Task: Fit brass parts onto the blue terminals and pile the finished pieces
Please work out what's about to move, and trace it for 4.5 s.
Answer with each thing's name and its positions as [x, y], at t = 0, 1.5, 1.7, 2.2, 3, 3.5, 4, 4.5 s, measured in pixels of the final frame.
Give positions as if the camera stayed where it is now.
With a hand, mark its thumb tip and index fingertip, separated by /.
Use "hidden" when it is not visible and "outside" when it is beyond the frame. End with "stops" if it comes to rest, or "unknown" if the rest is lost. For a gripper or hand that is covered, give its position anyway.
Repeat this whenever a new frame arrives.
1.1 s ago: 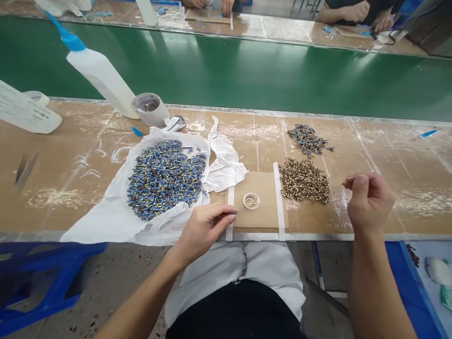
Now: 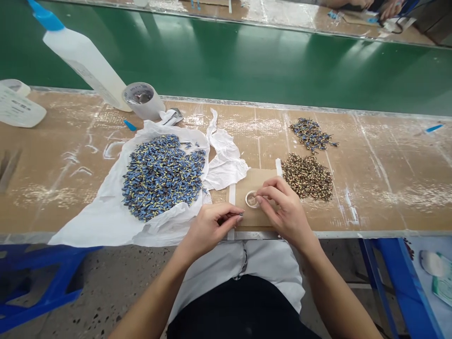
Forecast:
thin wooden glue stick: [254, 197] [254, 214] [254, 215] [254, 214] [254, 213] [259, 198] stops
right hand: [260, 198]/[255, 199] [264, 216]/[260, 216] [265, 216]/[261, 215] [264, 216]/[260, 216] [265, 216]/[260, 213] [265, 203]/[262, 192] [299, 198]/[294, 193] [302, 203]/[294, 200]

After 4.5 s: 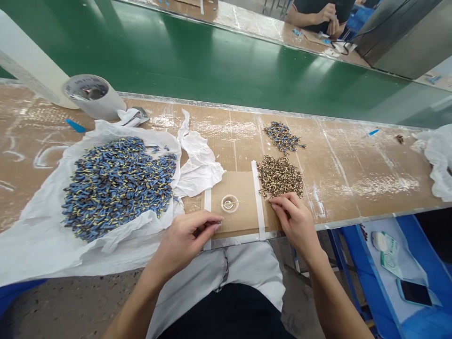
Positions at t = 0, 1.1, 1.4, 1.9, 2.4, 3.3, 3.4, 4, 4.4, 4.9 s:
blue terminal: [220, 222] [230, 231] [237, 233] [235, 237] [234, 244] [232, 237] [232, 238] stops
small brass part: [270, 199] [261, 221] [242, 230] [239, 234] [238, 241] [236, 235] [236, 235] [237, 232] [234, 237] [234, 237]
left hand: [216, 225]/[221, 224] [226, 236]/[232, 233] [233, 238]/[238, 237] [231, 240]/[232, 242] [232, 249]/[231, 254] [226, 242]/[226, 251] [225, 242]/[221, 256] stops
right hand: [277, 206]/[270, 203] [264, 223]/[265, 222] [245, 236]/[247, 235] [241, 243]/[243, 242] [240, 249]/[244, 253] [238, 241]/[241, 242] [238, 240]/[239, 240] [236, 235]/[242, 251] [233, 237]/[242, 251] [232, 237]/[240, 251]

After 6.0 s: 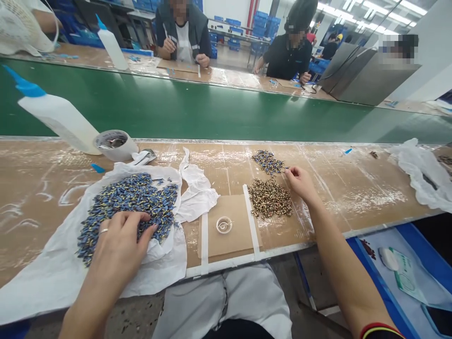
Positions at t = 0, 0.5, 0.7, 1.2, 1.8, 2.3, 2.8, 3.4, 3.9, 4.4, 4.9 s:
thin wooden glue stick: [227, 225] [227, 225] [227, 225] [227, 225] [227, 225] [227, 225] [227, 225] [223, 226] [227, 225] [226, 240] [224, 243]
blue terminal: hidden [138, 221] [134, 223] [165, 232] [193, 235] [199, 238] [207, 245] [208, 247] [211, 244] [217, 247] [218, 247]
left hand: [152, 225]/[148, 220] [137, 221]/[137, 227] [131, 219]/[129, 224] [167, 232]/[156, 241] [192, 235]/[192, 239] [198, 242]/[202, 242] [206, 247]/[210, 246] [209, 248]/[210, 247] [212, 246]/[212, 247] [216, 250]/[217, 251] [216, 249]/[218, 251]
right hand: [285, 170]/[289, 177] [300, 189]/[299, 188] [304, 196]/[303, 194] [304, 196]/[301, 195] [303, 195]/[302, 195] [303, 195]/[302, 195] [253, 225]/[250, 219] [228, 224]/[225, 225] [234, 221]/[232, 227] [240, 235]/[236, 236] [234, 240]/[230, 240]

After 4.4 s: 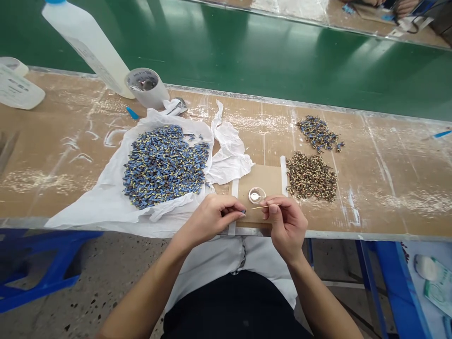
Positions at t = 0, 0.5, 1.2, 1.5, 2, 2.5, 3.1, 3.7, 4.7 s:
thin wooden glue stick: [257, 208] [253, 210] [252, 211] [252, 211] [259, 197] stops
small brass part: hidden hidden hidden hidden hidden hidden [295, 196] [261, 215] [252, 217]
right hand: [273, 206]/[268, 207] [265, 210]/[261, 210] [262, 213]/[258, 214] [262, 213]/[257, 215] [266, 200]/[261, 197] [308, 199]/[306, 203] [298, 199]/[299, 201] [264, 219]/[262, 215] [254, 220]/[254, 223]

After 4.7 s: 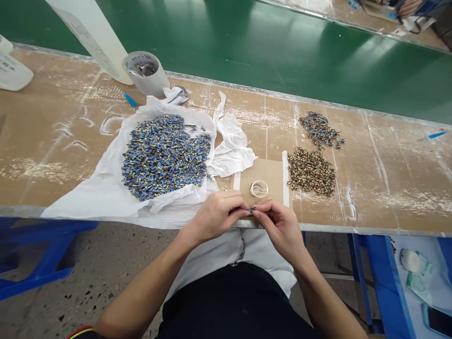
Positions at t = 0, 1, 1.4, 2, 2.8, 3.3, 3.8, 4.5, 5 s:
blue terminal: [250, 210] [248, 214] [250, 210] [250, 213] [248, 214] [251, 214] [247, 216] [262, 224] hidden
small brass part: [254, 209] [252, 211] [254, 207] [253, 211] [251, 212] [254, 212] [250, 215] [266, 221] hidden
left hand: [249, 211]/[247, 215] [246, 215]/[246, 217] [248, 212]/[247, 218] [248, 214]/[241, 224] [244, 214]/[239, 225] [249, 214]/[240, 225] [243, 215]/[236, 226] [260, 228]/[254, 239] [171, 166]/[167, 161]
right hand: [256, 213]/[255, 216] [254, 215]/[255, 218] [256, 212]/[257, 212] [255, 215]/[258, 228] [250, 214]/[255, 226] [255, 214]/[258, 226] [250, 214]/[256, 227] [272, 221]/[264, 230] [338, 154]/[333, 166]

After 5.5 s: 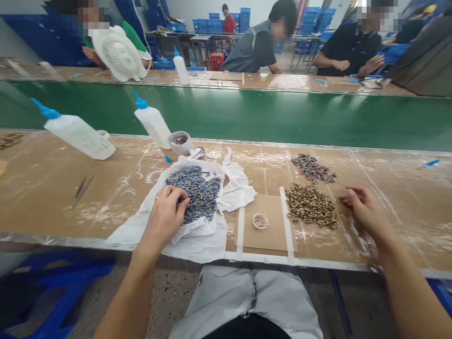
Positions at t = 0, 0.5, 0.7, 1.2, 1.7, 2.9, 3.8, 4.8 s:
blue terminal: [187, 198] [192, 201] [208, 207] [223, 212] [231, 221] [240, 225] [243, 230] [255, 236]
left hand: [186, 200]/[187, 202] [195, 197]/[196, 193] [210, 204]/[213, 203] [223, 213]/[229, 209] [236, 227]/[239, 219] [239, 225]/[243, 226] [240, 230]/[246, 231] [252, 238]/[257, 240]
right hand: [343, 189]/[344, 190] [353, 203]/[352, 204] [351, 204]/[351, 204] [351, 205]/[351, 204] [351, 205]/[349, 205] [271, 226]/[270, 222] [269, 216]/[264, 221] [273, 233]/[269, 232]

